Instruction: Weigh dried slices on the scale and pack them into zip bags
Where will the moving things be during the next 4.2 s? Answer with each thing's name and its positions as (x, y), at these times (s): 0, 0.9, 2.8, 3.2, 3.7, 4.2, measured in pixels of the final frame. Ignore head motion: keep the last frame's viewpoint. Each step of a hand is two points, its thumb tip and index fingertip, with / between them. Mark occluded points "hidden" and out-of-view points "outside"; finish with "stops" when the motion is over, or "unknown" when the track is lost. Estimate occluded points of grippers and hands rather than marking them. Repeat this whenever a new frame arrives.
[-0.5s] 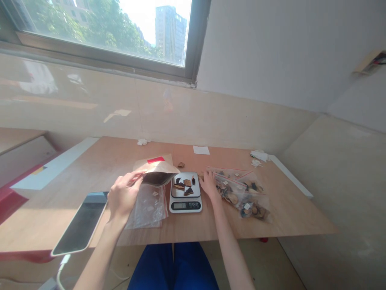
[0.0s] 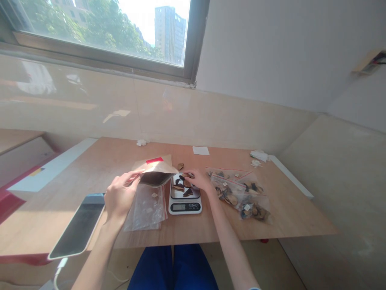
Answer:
dark-rimmed brown dried slice: (180, 166) (189, 169) (186, 177) stops
small handful of dried slices: hidden hidden hidden (157, 185) (182, 192) (179, 191)
left hand: (140, 176)/(140, 172) (139, 173)/(139, 169) (141, 186)/(141, 180) (141, 182)/(142, 177) (139, 176)/(139, 172) (139, 177)/(140, 174)
right hand: (187, 174)/(184, 171) (190, 167)/(188, 165) (153, 190)/(147, 186) (161, 188)/(155, 183) (182, 194)/(178, 189) (187, 190)/(184, 185)

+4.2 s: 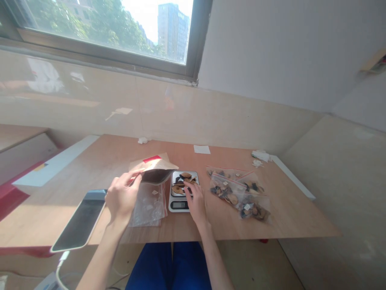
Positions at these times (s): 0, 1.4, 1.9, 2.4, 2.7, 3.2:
kraft paper pouch with red label: (155, 166) (155, 169) (156, 176) (155, 174) (154, 170) (154, 165)
small dark dried slice: hidden hidden hidden hidden (156, 190) (178, 172)
left hand: (140, 174)/(140, 171) (143, 181)/(145, 177) (146, 196)/(149, 189) (147, 192)/(148, 185) (145, 184)/(145, 178) (137, 172)/(137, 168)
right hand: (187, 188)/(184, 183) (192, 203)/(182, 194) unknown

